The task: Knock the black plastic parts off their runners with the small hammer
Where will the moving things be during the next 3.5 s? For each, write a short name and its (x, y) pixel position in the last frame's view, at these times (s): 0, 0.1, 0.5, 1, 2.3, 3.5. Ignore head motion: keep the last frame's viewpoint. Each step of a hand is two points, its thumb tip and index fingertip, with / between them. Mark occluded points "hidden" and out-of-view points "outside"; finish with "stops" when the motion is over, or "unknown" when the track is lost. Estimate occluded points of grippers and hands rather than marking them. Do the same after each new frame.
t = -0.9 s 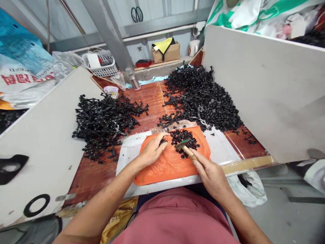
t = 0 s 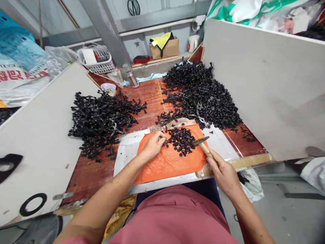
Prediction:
small hammer with wooden handle: (208, 153) (208, 153) (204, 149) (183, 144) (211, 150) (209, 151)
black plastic runner with parts: (165, 142) (165, 142) (166, 142) (166, 142) (165, 136) (165, 132)
left hand: (165, 139)/(164, 140) (165, 139)/(164, 140) (166, 139)/(165, 140) (166, 139)/(166, 140) (165, 135)/(164, 134) (162, 133)/(164, 134)
right hand: (209, 159)/(206, 147) (209, 159)/(206, 147) (207, 156)/(203, 143) (186, 149)/(179, 137) (213, 156)/(210, 145) (211, 157)/(209, 147)

